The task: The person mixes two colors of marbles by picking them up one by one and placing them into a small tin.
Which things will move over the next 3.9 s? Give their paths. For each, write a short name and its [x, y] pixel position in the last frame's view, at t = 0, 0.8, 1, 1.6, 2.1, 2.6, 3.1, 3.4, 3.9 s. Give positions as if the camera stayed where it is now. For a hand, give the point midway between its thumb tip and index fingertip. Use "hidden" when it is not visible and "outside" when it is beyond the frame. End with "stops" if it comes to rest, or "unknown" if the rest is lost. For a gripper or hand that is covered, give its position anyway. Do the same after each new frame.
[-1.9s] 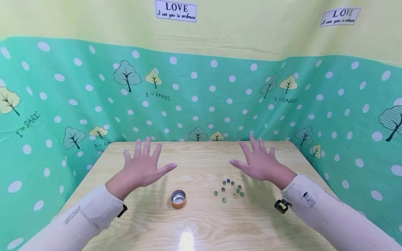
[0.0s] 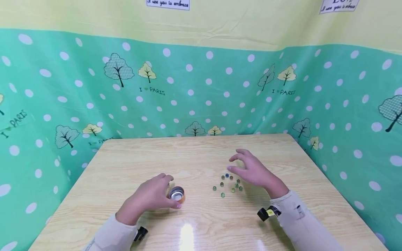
small round orange tin: [177, 195] [177, 195] [177, 195] [180, 194] [182, 193] [182, 194] [183, 195] [185, 195] [187, 194]
left hand: [174, 194] [173, 202] [173, 203] [176, 202] [179, 201] [179, 201] [181, 202] [182, 202] [184, 201]
right hand: [227, 166] [222, 174] [221, 176] [217, 182] [215, 185] [213, 189] stops

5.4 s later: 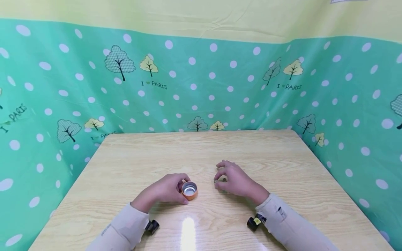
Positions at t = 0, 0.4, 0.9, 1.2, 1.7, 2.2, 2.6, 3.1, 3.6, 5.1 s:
green glass marble: [215, 182] [214, 181] [208, 178] [206, 178] [201, 182] [197, 184] [196, 185] [196, 187] [195, 186] [187, 190]
right hand: [213, 185] [211, 183] [205, 181] [203, 182] [198, 185] [194, 187] [193, 189] [192, 191] [192, 191] [201, 181]

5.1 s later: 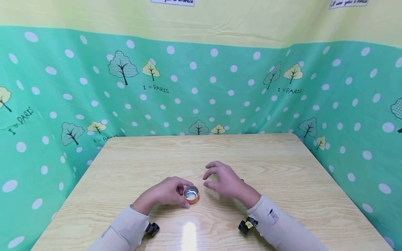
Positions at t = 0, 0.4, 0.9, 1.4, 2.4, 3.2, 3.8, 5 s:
right hand: [202, 184] [204, 182] [210, 177] [214, 174] [225, 169] [227, 174] unknown

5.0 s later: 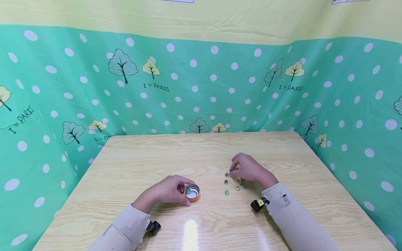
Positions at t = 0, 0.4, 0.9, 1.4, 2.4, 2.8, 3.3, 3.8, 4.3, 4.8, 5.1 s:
blue glass marble: [231, 172] [230, 172] [230, 171] [229, 169] [223, 165] [220, 165] [215, 170] [212, 173] [210, 175] [206, 179] [204, 182]
right hand: [228, 175] [229, 175] [228, 174] [228, 172] [220, 167] [217, 169] [213, 173] [210, 177] [207, 179] [203, 183] [202, 185]

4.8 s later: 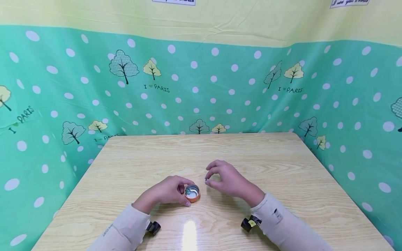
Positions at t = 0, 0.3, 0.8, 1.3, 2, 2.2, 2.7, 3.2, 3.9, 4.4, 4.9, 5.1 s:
blue glass marble: [206, 180] [204, 182] [202, 186] [200, 189] [199, 191] [199, 191] [198, 191] [198, 191] [198, 192] [199, 191] [190, 197] [190, 197]
right hand: [203, 184] [202, 186] [199, 190] [198, 193] [196, 196] [195, 196] [194, 196] [194, 197] [194, 197] [195, 196] [198, 191] [199, 189]

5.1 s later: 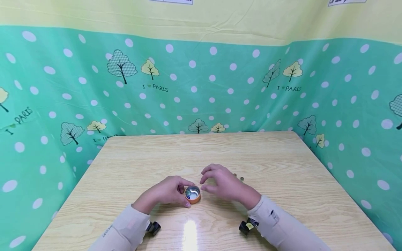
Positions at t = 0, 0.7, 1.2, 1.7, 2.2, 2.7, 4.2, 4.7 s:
right hand: [199, 189] [205, 182] [211, 178] [216, 173] [220, 170] [226, 169] [231, 177] [233, 178]

